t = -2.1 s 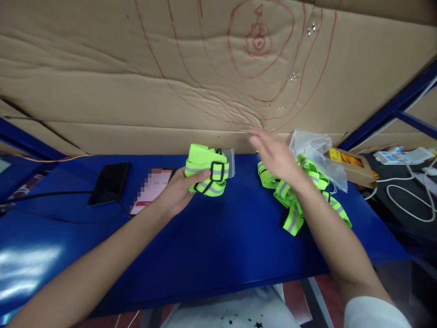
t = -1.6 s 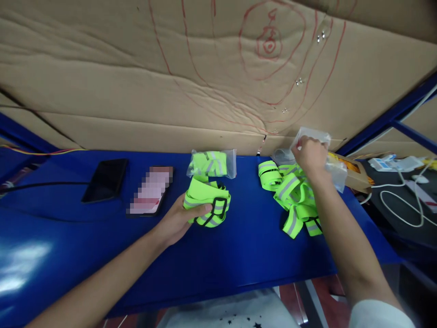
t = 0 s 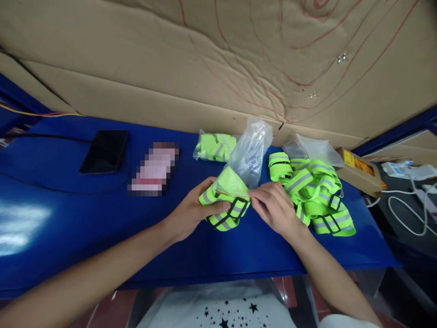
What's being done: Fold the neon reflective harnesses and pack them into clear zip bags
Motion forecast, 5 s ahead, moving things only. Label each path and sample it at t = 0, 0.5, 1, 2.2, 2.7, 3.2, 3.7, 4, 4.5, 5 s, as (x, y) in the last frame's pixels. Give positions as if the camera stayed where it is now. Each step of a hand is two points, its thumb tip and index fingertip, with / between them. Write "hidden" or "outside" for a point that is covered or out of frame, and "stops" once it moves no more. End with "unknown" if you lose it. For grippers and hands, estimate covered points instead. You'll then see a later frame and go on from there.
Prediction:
neon reflective harness with black buckle: (225, 199) (220, 188) (227, 192) (225, 196) (227, 199) (225, 190) (234, 194) (230, 192) (239, 193) (234, 208)
clear zip bag: (249, 155) (251, 161) (254, 176) (259, 190) (260, 182) (250, 159) (259, 163) (250, 160) (252, 156) (220, 134)
left hand: (234, 205)/(227, 189) (227, 192)/(216, 171) (212, 197)/(233, 182) (230, 211)/(230, 213) (219, 200)/(234, 194) (232, 195)/(223, 180) (233, 203)/(229, 179) (224, 183)/(226, 181) (239, 204)/(230, 175) (210, 164)/(205, 163)
right hand: (252, 201)/(245, 195) (241, 208)/(228, 203) (239, 221)/(234, 219) (243, 202)/(243, 205) (244, 204)/(233, 194) (237, 204)/(236, 180) (241, 198)/(242, 175) (235, 199)/(235, 176) (237, 196)/(243, 178) (234, 211)/(238, 176)

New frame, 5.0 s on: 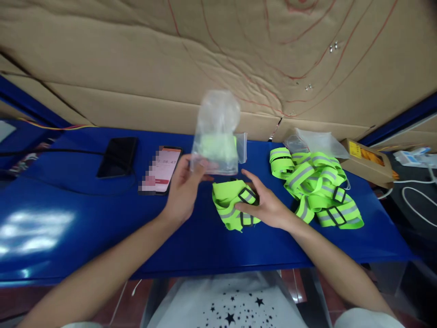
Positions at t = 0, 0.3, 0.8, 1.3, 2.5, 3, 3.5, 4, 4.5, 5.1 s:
neon reflective harness with black buckle: (235, 203) (251, 226) (242, 236) (243, 230) (250, 192) (259, 156) (307, 190) (258, 197) (269, 196) (252, 203)
clear zip bag: (216, 133) (241, 129) (323, 135) (331, 143) (307, 141) stops
left hand: (209, 162)/(205, 162) (236, 140)/(230, 146) (324, 108)/(307, 114) (324, 146)/(328, 136) (214, 169)/(236, 177) (245, 221)/(235, 169) (229, 205)/(238, 178) (231, 205)/(231, 177) (223, 199)/(226, 171) (229, 210)/(238, 186)
right hand: (235, 205)/(238, 173) (254, 229)/(240, 201) (246, 243)/(231, 216) (245, 236)/(232, 211) (282, 174)/(262, 160) (306, 123)/(267, 118) (359, 129)/(307, 138) (250, 214)/(243, 180) (266, 167)/(267, 176) (241, 208)/(232, 178)

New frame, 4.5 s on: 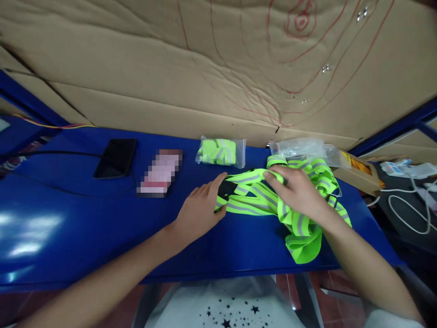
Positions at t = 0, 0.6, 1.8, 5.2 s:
neon reflective harness with black buckle: (266, 200) (250, 206) (279, 204) hidden
left hand: (221, 203)/(225, 175) (228, 213)/(237, 189) (262, 193)/(270, 164) unknown
right hand: (264, 172)/(265, 181) (239, 211)/(232, 182) (279, 183)/(264, 181) unknown

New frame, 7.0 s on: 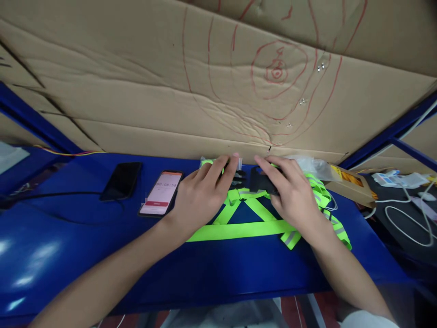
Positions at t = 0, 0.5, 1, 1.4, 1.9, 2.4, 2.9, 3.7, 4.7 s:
neon reflective harness with black buckle: (242, 208) (248, 209) (246, 213) (244, 208) (241, 202) (245, 201) (240, 202) (231, 188) (235, 200)
left hand: (220, 178)/(238, 156) (222, 174)/(247, 142) (222, 173)/(241, 145) (229, 178)/(247, 143) (245, 196)/(241, 142) (250, 207)/(253, 168) (246, 184)/(245, 177) (241, 164)/(235, 135) (253, 181)/(241, 150)
right hand: (278, 190)/(252, 159) (284, 186)/(256, 155) (281, 187)/(256, 154) (263, 184)/(241, 157) (254, 179)/(250, 146) (259, 169)/(261, 139) (254, 187)/(247, 173) (247, 163)/(244, 148) (246, 181)/(249, 164)

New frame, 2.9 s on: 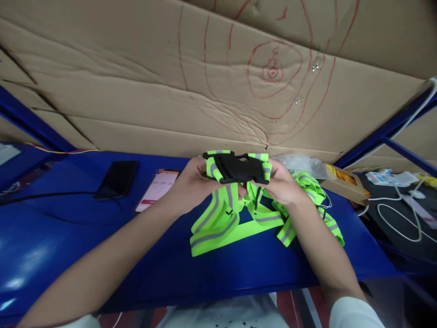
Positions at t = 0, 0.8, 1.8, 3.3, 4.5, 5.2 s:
neon reflective harness with black buckle: (236, 199) (226, 185) (230, 197) (238, 191) (238, 186) (239, 187)
left hand: (241, 181)/(240, 175) (236, 162)/(231, 134) (248, 179)/(236, 148) (261, 191)/(267, 184) (252, 191)/(264, 182) (238, 171)/(264, 177)
right hand: (249, 184)/(243, 171) (241, 160)/(238, 146) (241, 178)/(244, 162) (255, 166)/(250, 153) (246, 175)/(244, 157) (257, 171)/(231, 164)

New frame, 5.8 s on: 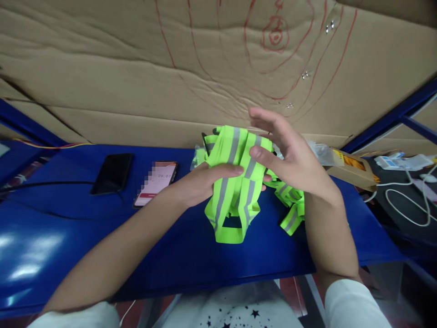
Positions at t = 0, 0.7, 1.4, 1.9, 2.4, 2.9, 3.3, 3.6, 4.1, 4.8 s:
neon reflective harness with black buckle: (236, 178) (238, 184) (245, 180) (229, 179) (234, 174) (232, 180) (219, 174) (225, 168) (227, 164) (235, 154)
right hand: (249, 157)/(240, 124) (240, 182)/(240, 165) (252, 171)/(241, 159) (249, 163)/(225, 148) (242, 168)/(236, 148) (238, 166)/(219, 149) (234, 166)/(203, 153) (236, 168)/(223, 130) (228, 168)/(241, 152) (226, 145)/(247, 142)

